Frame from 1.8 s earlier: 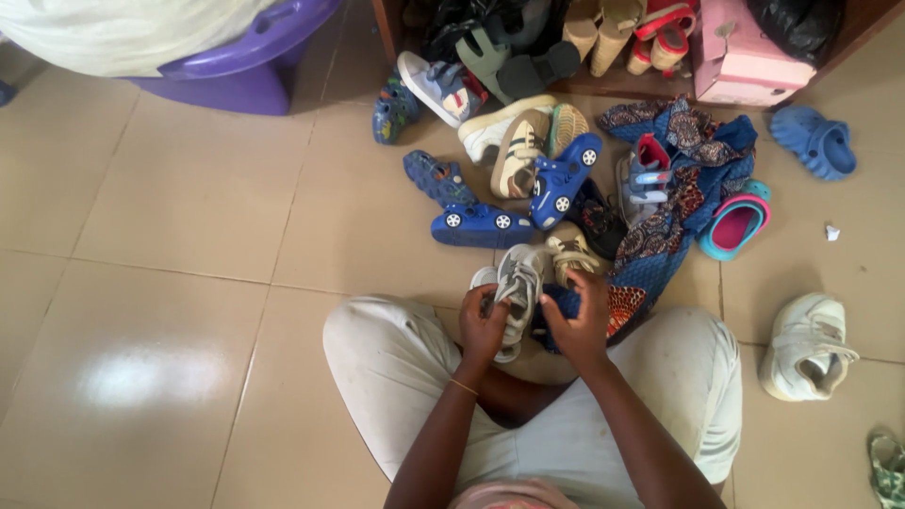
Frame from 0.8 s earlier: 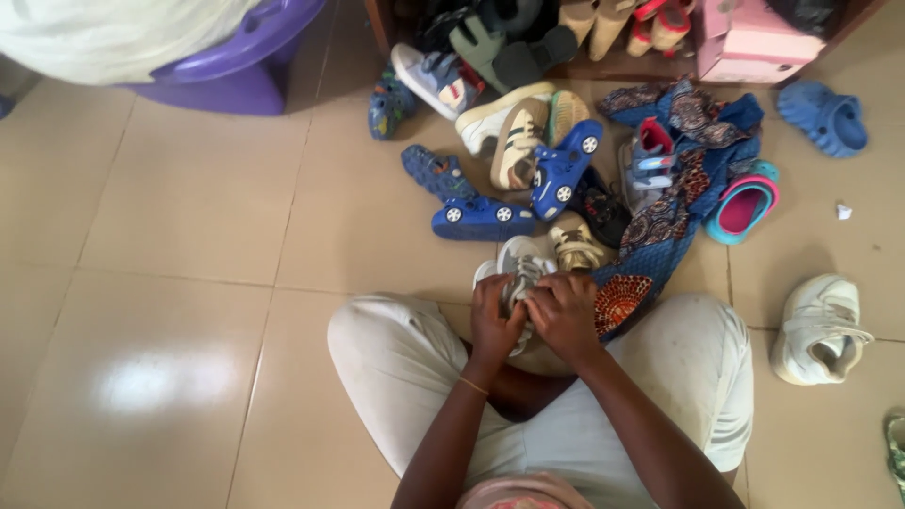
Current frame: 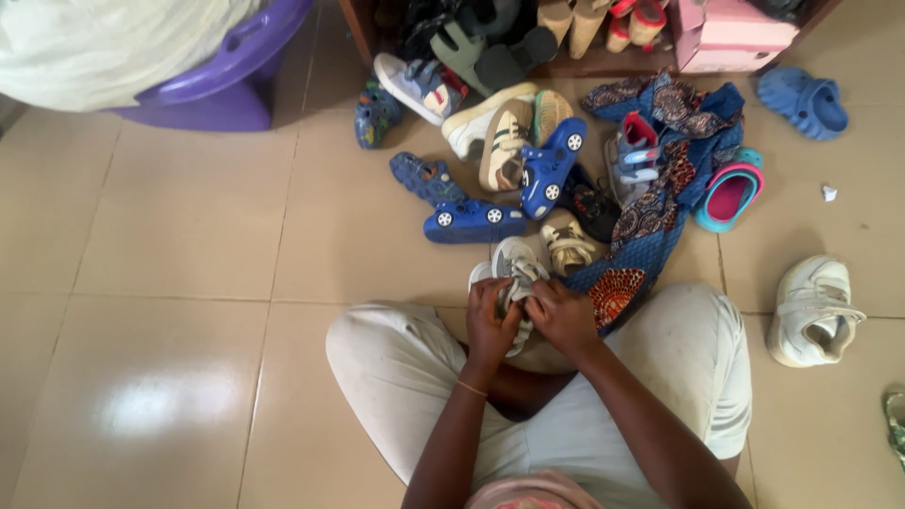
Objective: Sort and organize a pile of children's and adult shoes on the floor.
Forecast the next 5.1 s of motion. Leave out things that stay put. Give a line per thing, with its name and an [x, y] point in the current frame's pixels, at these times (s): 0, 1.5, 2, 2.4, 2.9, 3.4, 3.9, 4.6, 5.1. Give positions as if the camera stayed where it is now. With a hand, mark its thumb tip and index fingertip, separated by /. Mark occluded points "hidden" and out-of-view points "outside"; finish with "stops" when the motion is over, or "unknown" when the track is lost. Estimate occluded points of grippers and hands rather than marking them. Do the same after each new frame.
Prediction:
right hand: [530, 297]/[536, 291] [520, 303]/[530, 261] [520, 292]/[526, 248] [511, 259]/[515, 232] [542, 248]/[551, 230] [552, 256]/[573, 237] [557, 253]/[604, 216] [558, 242]/[557, 236] [506, 282]/[502, 265]

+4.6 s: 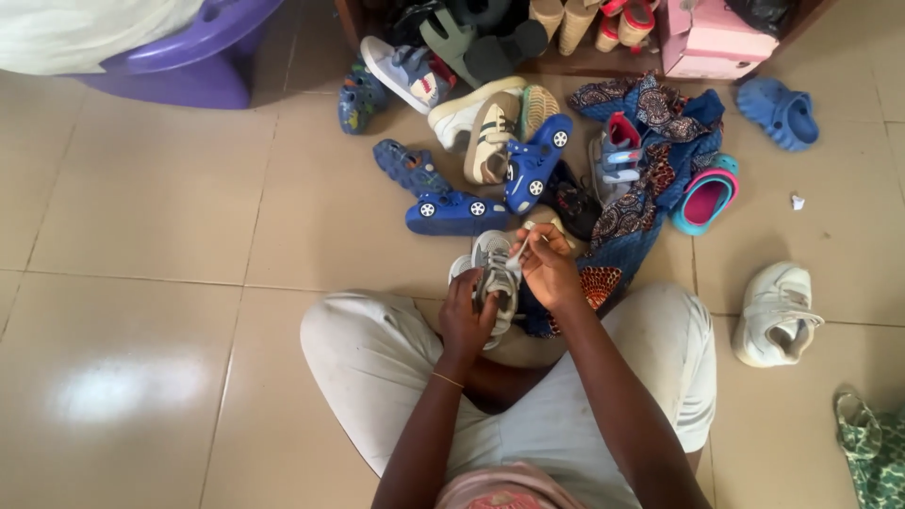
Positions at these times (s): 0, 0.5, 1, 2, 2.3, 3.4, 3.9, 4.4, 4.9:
left hand: [492, 293]/[479, 270] [488, 292]/[474, 268] [491, 289]/[474, 267] [489, 286]/[466, 255] [492, 292]/[467, 262] [477, 279]/[474, 265] [462, 279]/[464, 277] [420, 267]/[423, 263] [472, 269]/[464, 255]
right hand: [534, 235]/[534, 228] [482, 273]/[478, 255] [503, 260]/[491, 252] [498, 265]/[492, 252] [491, 270]/[495, 260] [491, 276]/[490, 260] [482, 286]/[476, 263] [480, 287]/[480, 260] [498, 254]/[496, 249]

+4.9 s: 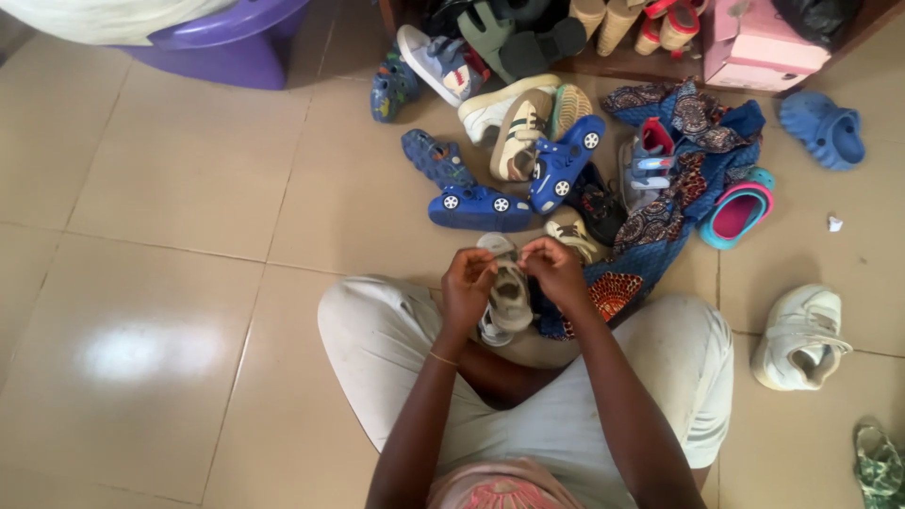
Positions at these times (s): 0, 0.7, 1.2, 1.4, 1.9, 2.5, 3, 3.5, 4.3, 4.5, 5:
small grey and white strap sneaker: [506, 286] [508, 286] [505, 284] [504, 285] [503, 279] [503, 271] [510, 277] [526, 280] [518, 279] [510, 266] [434, 233]
small grey and white strap sneaker: [491, 318] [491, 318] [491, 318] [491, 318] [491, 318] [491, 318] [499, 307] [499, 302] [479, 278] [469, 262] [393, 244]
left hand: [497, 269]/[490, 254] [503, 290]/[489, 278] [496, 297]/[484, 272] [494, 297]/[483, 271] [488, 295]/[481, 275] [489, 283]/[480, 268] [497, 303]/[479, 271] [503, 316]/[478, 275] [487, 292]/[456, 268] [473, 280]/[449, 255] [421, 270]/[384, 256]
right hand: [524, 256]/[522, 251] [522, 276]/[522, 248] [517, 273]/[517, 259] [519, 274]/[519, 265] [510, 295]/[518, 284] [495, 314]/[514, 263] [528, 280]/[537, 263] [545, 290]/[550, 270] [525, 297]/[537, 270] [519, 287]/[526, 257] [460, 243]/[446, 222]

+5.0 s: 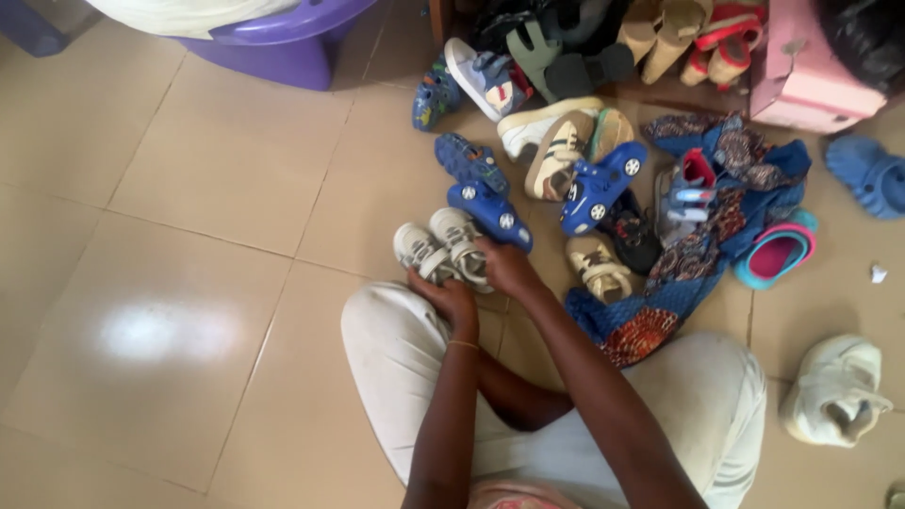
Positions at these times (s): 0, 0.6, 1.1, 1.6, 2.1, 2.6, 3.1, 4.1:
small grey and white strap sneaker: [464, 247] [502, 246] [430, 226] [423, 216] [419, 223] [414, 217] [418, 210] [418, 210]
small grey and white strap sneaker: [424, 256] [461, 245] [389, 230] [390, 229] [380, 228] [378, 226] [386, 228] [386, 228]
beige striped strap sneaker: [600, 269] [600, 269] [600, 269] [600, 269] [600, 269] [600, 269] [600, 269] [605, 288]
blue patterned cloth: [721, 226] [721, 226] [721, 226] [721, 226] [721, 226] [721, 226] [721, 226] [724, 252]
left hand: [446, 282]/[411, 265] [458, 265]/[441, 242] [398, 242]/[374, 229] [394, 244]/[364, 233] [388, 246]/[368, 233] [390, 242]/[367, 230] [512, 282]/[500, 256] [559, 307]/[556, 298]
right hand: [488, 259]/[476, 236] [522, 261]/[517, 233] [441, 234]/[439, 214] [433, 218]/[431, 205] [430, 221]/[429, 208] [421, 219]/[422, 199] [520, 275]/[520, 254] [616, 322]/[622, 273]

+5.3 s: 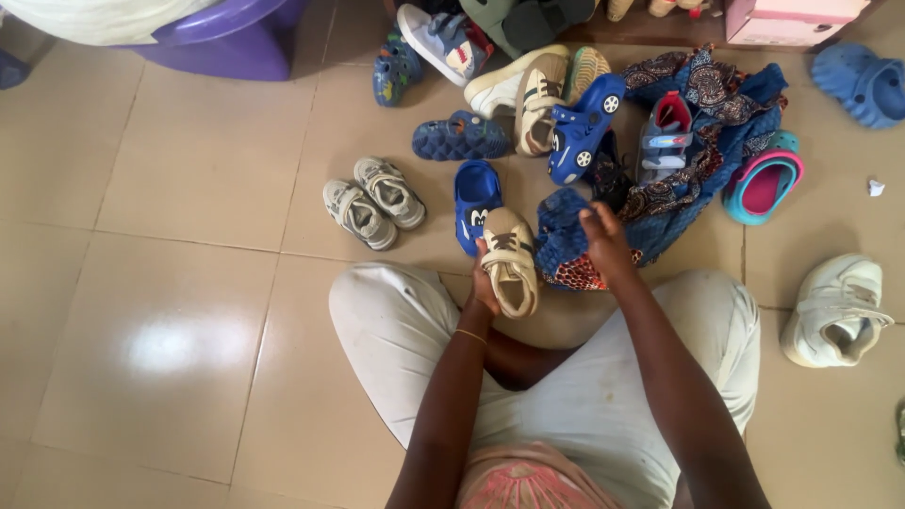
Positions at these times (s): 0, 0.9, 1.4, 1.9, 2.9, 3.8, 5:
beige striped strap sneaker: [509, 263] [509, 265] [510, 265] [503, 247] [501, 250] [494, 254] [534, 286]
left hand: [473, 239]/[519, 239] [473, 243]/[514, 241] [480, 242]/[518, 245] [475, 244]/[504, 237] [468, 239]/[509, 238] [456, 242]/[493, 231] [522, 259]/[536, 261]
right hand: [583, 210]/[577, 209] [521, 289]/[522, 237] [524, 271]/[530, 256] [530, 264]/[529, 267] [524, 264]/[527, 271] [535, 263]/[534, 270] [536, 257]/[545, 218]

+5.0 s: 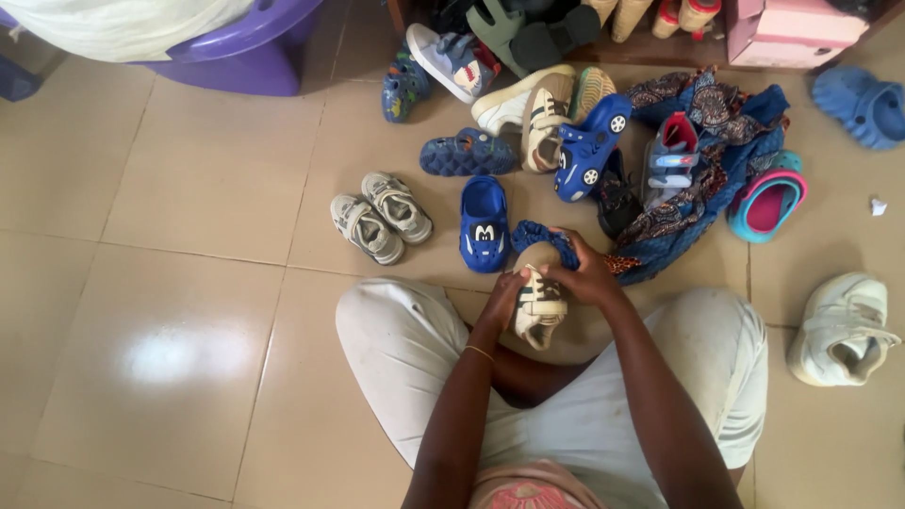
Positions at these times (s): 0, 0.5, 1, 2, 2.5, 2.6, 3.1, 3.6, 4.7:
beige striped strap sneaker: [539, 297] [543, 299] [530, 285] [516, 260] [521, 256] [521, 253] [516, 245] [517, 246] [541, 231]
blue car-shaped clog: [484, 223] [484, 223] [484, 223] [484, 223] [484, 223] [484, 223] [484, 223] [484, 223] [531, 282]
left hand: [526, 269]/[540, 272] [531, 274]/[541, 276] [500, 256]/[528, 253] [485, 250]/[514, 239] [513, 263]/[504, 232] [515, 265]/[503, 232] [511, 256]/[496, 229] [508, 259]/[495, 229] [531, 286]/[528, 257]
right hand: [541, 269]/[551, 229] [549, 269]/[549, 243] [566, 236]/[586, 215] [526, 268]/[542, 230] [535, 261]/[546, 234] [537, 258]/[546, 232] [531, 264]/[549, 232] [532, 264]/[546, 233] [550, 269]/[572, 226]

